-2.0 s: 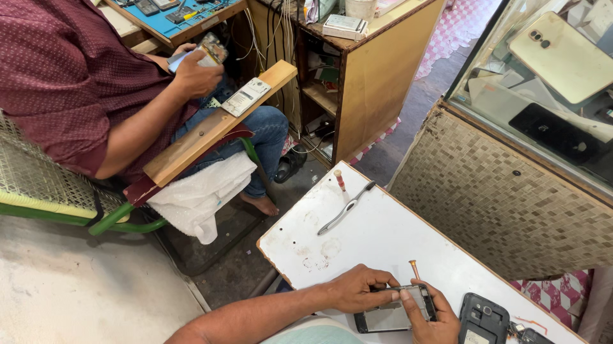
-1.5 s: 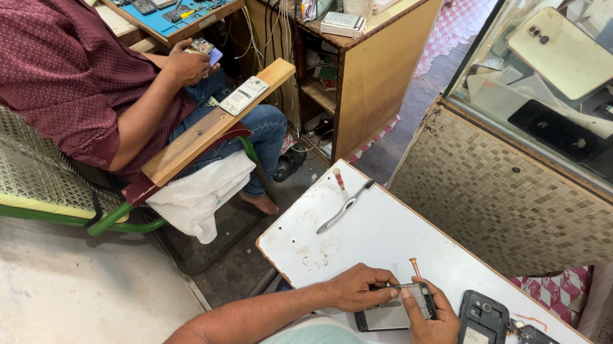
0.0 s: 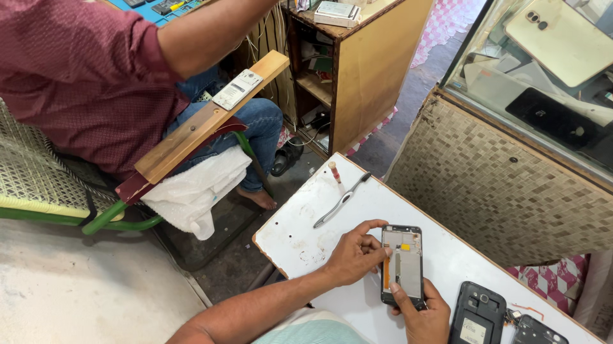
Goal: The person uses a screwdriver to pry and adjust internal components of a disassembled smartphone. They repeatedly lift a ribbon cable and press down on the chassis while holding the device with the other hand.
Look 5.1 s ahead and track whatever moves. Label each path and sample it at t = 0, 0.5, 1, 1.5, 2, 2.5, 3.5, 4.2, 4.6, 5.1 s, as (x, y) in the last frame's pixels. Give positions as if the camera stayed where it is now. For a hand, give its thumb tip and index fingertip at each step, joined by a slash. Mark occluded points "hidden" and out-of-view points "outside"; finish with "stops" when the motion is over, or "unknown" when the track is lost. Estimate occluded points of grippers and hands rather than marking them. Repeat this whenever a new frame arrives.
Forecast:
copper-colored precision screwdriver: hidden hidden hidden hidden (445, 268) (436, 279) (403, 283) stops
left hand: (387, 251)/(385, 228) (381, 252)/(384, 230) (383, 255)/(384, 220) (380, 262)/(389, 221) (383, 265)/(393, 223) (383, 259)/(395, 228) (383, 249)/(385, 221) (382, 250)/(386, 221) (382, 252)/(387, 223) (382, 243)/(385, 223)
right hand: (394, 285)/(399, 277) (394, 285)/(405, 275) (398, 281)/(404, 275) (397, 282)/(402, 273) (439, 281)/(444, 266) (423, 278)/(426, 270) (398, 279)/(401, 272) stops

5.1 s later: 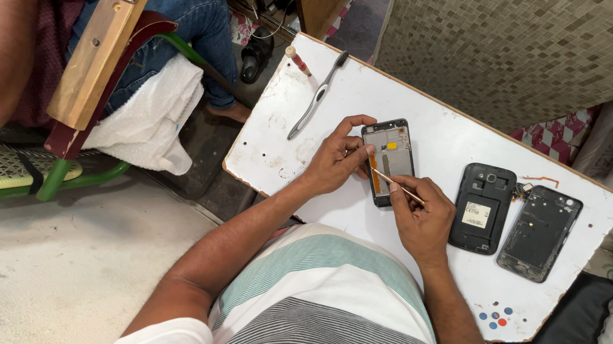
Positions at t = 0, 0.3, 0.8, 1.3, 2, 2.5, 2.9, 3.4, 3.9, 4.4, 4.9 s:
smartphone chassis with orange ribbon cable: (390, 161) (389, 162) (390, 165) (390, 172) (388, 172) (384, 179) (380, 184) (375, 188) (375, 185) (380, 184) (389, 182)
copper-colored precision screwdriver: (398, 187) (401, 188) (398, 185) (399, 182) (395, 188) (398, 185) (393, 192) (395, 186) (421, 187) (436, 165) (443, 165)
left hand: (370, 148)/(372, 122) (370, 147)/(372, 122) (372, 149)/(375, 125) (375, 154)/(380, 130) (373, 152)/(381, 128) (373, 154)/(383, 132) (375, 159)/(387, 139) (375, 162)/(389, 146) (371, 148)/(387, 141) (373, 148)/(391, 138) (374, 174)/(386, 147)
right hand: (394, 184)/(395, 176) (394, 184)/(396, 177) (393, 183)/(396, 174) (395, 182)/(395, 173) (393, 188)/(392, 178) (394, 188)/(395, 178) (388, 192)/(388, 183) (391, 186)/(394, 176) (415, 180)/(416, 173) (415, 177)/(419, 159) (418, 176)/(426, 159)

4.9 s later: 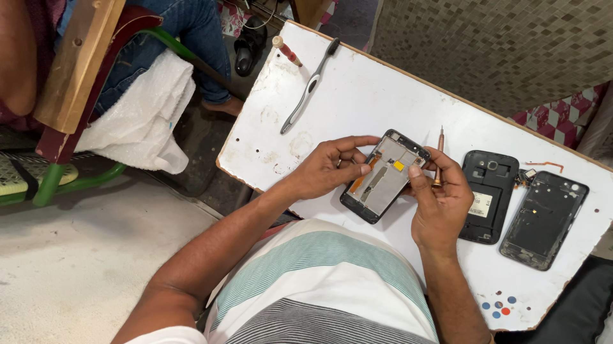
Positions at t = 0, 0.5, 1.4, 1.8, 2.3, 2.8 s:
smartphone chassis with orange ribbon cable: (385, 176) (381, 176) (383, 193) (380, 192) (386, 189) (385, 170)
copper-colored precision screwdriver: (440, 157) (434, 157) (421, 160) (425, 159) (434, 155) (460, 146)
left hand: (369, 168)/(381, 140) (369, 162)/(377, 155) (373, 193)/(387, 169) (373, 183)/(387, 168) (381, 186)/(386, 175) (373, 163)/(378, 159)
right hand: (414, 169)/(422, 151) (408, 172)/(417, 153) (393, 173)/(407, 156) (395, 171)/(408, 156) (401, 169)/(415, 155) (434, 167)/(434, 148)

